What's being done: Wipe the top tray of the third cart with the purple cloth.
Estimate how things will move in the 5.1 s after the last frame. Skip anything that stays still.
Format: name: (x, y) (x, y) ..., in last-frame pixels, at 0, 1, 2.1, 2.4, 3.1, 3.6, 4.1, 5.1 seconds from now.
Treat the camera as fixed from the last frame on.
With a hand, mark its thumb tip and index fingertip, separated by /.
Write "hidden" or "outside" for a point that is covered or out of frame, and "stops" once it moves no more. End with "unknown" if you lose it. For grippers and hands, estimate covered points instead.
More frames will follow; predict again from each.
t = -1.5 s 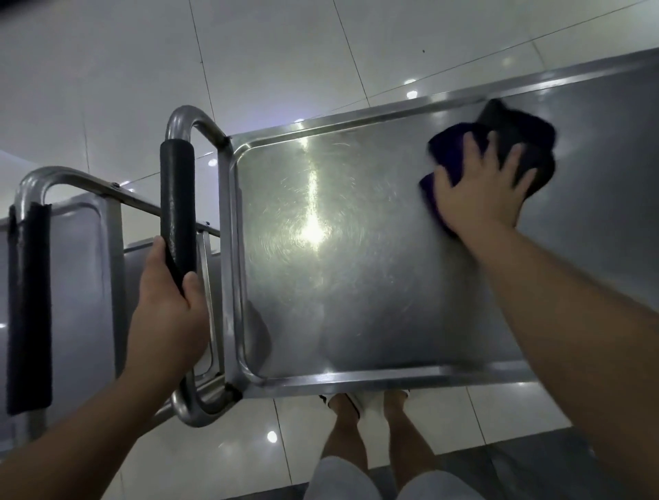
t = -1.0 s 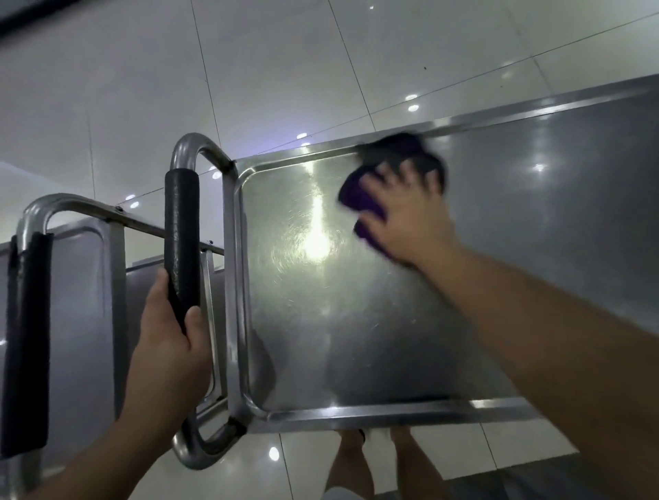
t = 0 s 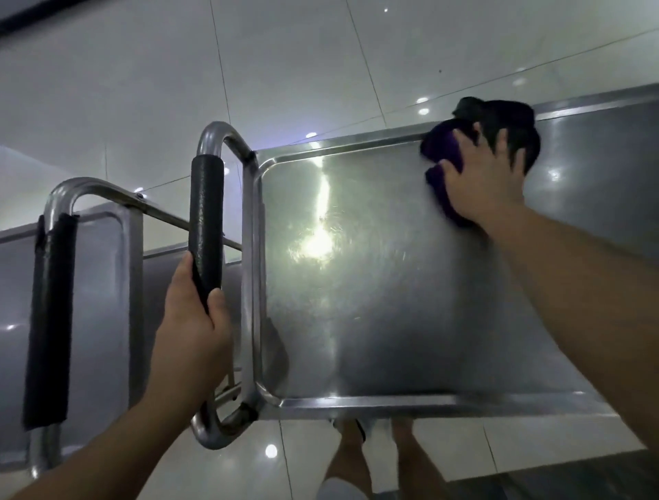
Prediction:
purple and grey cloth: (480, 157) (519, 142) (409, 322) (363, 311) (303, 397) (293, 170) (289, 379) (524, 360)
left hand: (220, 292)/(194, 252) (222, 290)/(196, 249) (219, 290)/(192, 250) (220, 292)/(189, 249) (214, 292)/(180, 252) (218, 292)/(185, 253) (216, 289)/(182, 252) (244, 302)/(232, 254)
right hand: (445, 161)/(460, 135) (487, 147)/(495, 115) (397, 368)/(376, 327) (371, 346)/(344, 322) (323, 459)/(293, 436) (266, 167)/(271, 142) (275, 426)/(261, 391) (491, 374)/(496, 326)

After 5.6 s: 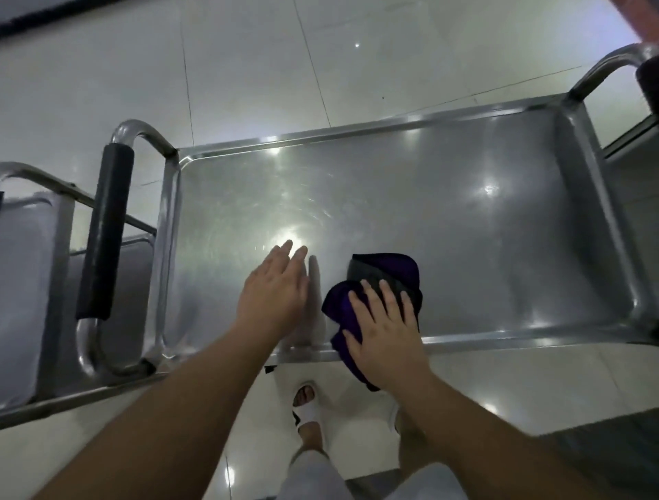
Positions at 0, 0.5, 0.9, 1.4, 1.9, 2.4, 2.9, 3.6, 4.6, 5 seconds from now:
purple and grey cloth: (374, 309) (386, 299) (603, 262) (431, 295) (583, 202) (509, 172) (373, 173) (386, 133) (571, 158) (594, 264)
left hand: (303, 272)/(300, 245) (344, 235)/(334, 206) (348, 231)/(341, 202) (347, 238)/(339, 208) (349, 233)/(342, 204) (353, 227)/(343, 199) (353, 222)/(341, 195) (355, 225)/(343, 197) (358, 222)/(347, 194) (360, 223)/(347, 197)
right hand: (349, 333)/(357, 296) (364, 319)/(368, 280) (573, 252)/(605, 237) (408, 318)/(412, 281) (552, 194)/(586, 179) (485, 179)/(499, 156) (352, 192)/(352, 163) (363, 140)/(372, 113) (548, 163)/(565, 141) (568, 277)/(571, 243)

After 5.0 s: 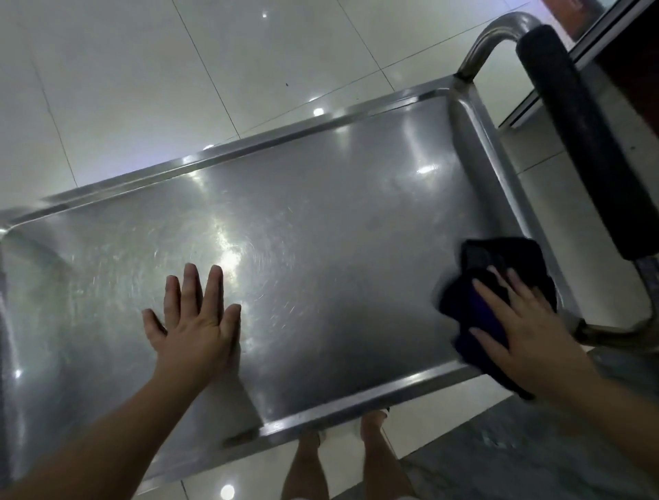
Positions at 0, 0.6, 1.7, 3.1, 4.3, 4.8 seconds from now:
purple and grey cloth: (498, 305) (412, 186) (352, 234) (379, 378) (536, 317) (510, 406)
left hand: (230, 304)/(212, 268) (230, 296)/(211, 262) (230, 295)/(210, 260) (228, 292)/(210, 257) (234, 288)/(217, 252) (281, 376)/(264, 338)
right hand: (474, 327)/(475, 279) (388, 201)/(395, 166) (325, 253)/(334, 215) (354, 408)/(365, 376) (514, 321)/(525, 296) (505, 359)/(495, 370)

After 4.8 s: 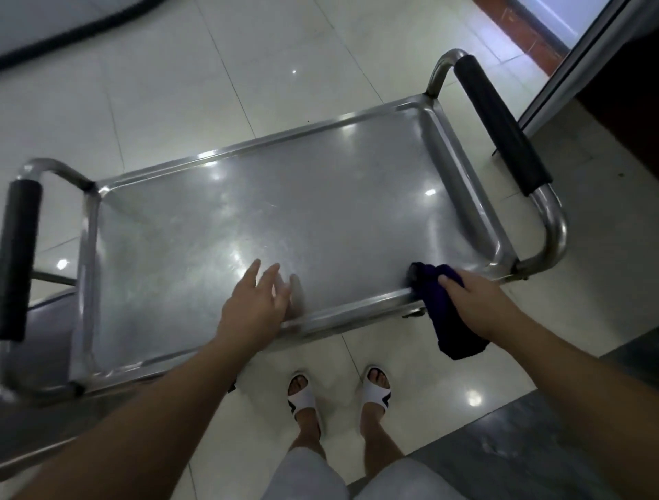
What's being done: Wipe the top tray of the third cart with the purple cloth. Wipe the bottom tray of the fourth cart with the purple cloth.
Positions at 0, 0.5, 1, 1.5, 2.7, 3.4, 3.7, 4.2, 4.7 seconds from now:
purple and grey cloth: (447, 309) (365, 426) outside (230, 464) (195, 349) (196, 291) (183, 314) (207, 307) (206, 325)
left hand: (285, 284)/(275, 265) (237, 400)/(231, 373) outside/(133, 478) (150, 479)/(148, 458) (149, 383)/(149, 378) (148, 378)/(150, 373) (148, 382)/(147, 377) (150, 378)/(152, 376) (149, 376)/(154, 373)
right hand: (442, 274)/(438, 286) (378, 393)/(359, 393) (254, 490)/(236, 485) (238, 435)/(224, 434) (188, 342)/(180, 340) (173, 295)/(177, 282) (160, 325)/(160, 313) (193, 311)/(196, 299) (189, 330)/(194, 321)

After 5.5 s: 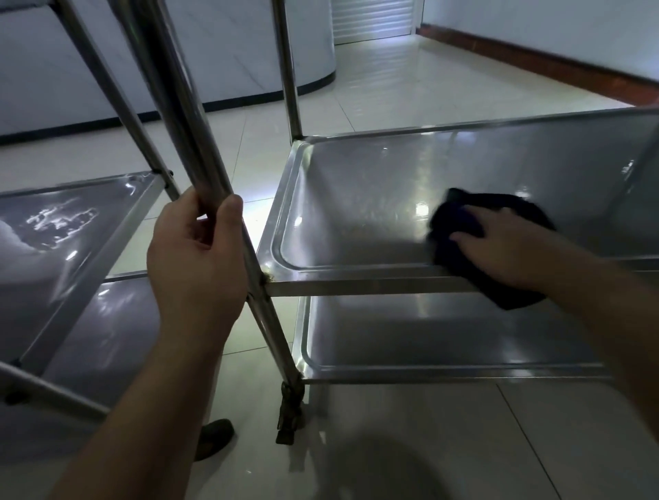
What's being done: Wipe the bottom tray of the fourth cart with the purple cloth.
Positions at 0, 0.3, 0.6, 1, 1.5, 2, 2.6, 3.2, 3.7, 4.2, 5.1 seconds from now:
purple and grey cloth: (490, 245) (305, 265) (438, 266) (293, 235) (476, 182) (353, 234) (601, 218) (435, 211) (443, 211) (599, 196) (656, 182)
left hand: (224, 194)/(233, 206) (220, 195)/(228, 207) (222, 195)/(231, 208) (226, 198)/(235, 209) (233, 193)/(238, 201) (238, 195)/(242, 205) (241, 192)/(245, 204) (251, 205)/(222, 191) (440, 238)/(422, 209) (512, 212)/(489, 210) (507, 224)/(490, 228)
right hand: (452, 230)/(452, 223) (267, 266)/(251, 245) (421, 265)/(391, 250) (250, 234)/(241, 216) (449, 170)/(459, 168) (331, 237)/(322, 217) (568, 204)/(566, 187) (408, 203)/(405, 186) (418, 201)/(414, 185) (575, 178)/(570, 170) (633, 164)/(631, 156)

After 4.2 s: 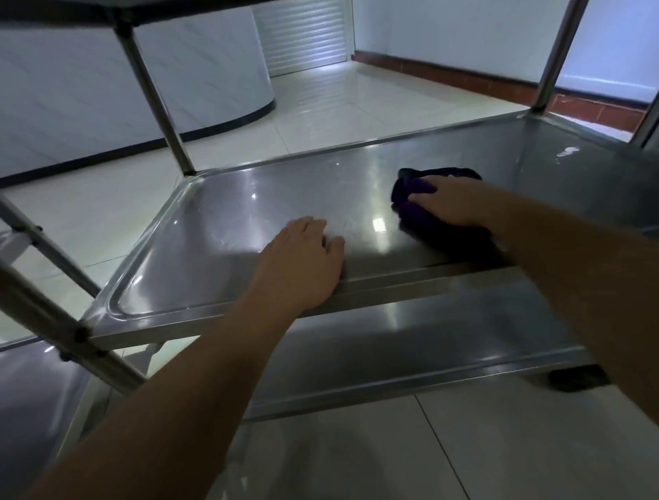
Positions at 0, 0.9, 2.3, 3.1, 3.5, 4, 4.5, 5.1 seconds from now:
purple and grey cloth: (439, 206) (491, 187) (652, 182) (529, 267) (546, 275) (534, 258) (654, 178) (412, 215)
left hand: (337, 236)/(330, 234) (340, 247)/(332, 252) (338, 251)/(330, 252) (327, 254)/(327, 265) (327, 254)/(326, 265) (327, 255)/(326, 266) (325, 254)/(327, 234) (326, 255)/(323, 229)
right hand: (411, 193)/(416, 184) (466, 173)/(472, 165) (586, 179)/(595, 166) (505, 254)/(507, 252) (529, 256)/(529, 256) (501, 231)/(509, 243) (625, 180)/(626, 172) (379, 212)/(379, 189)

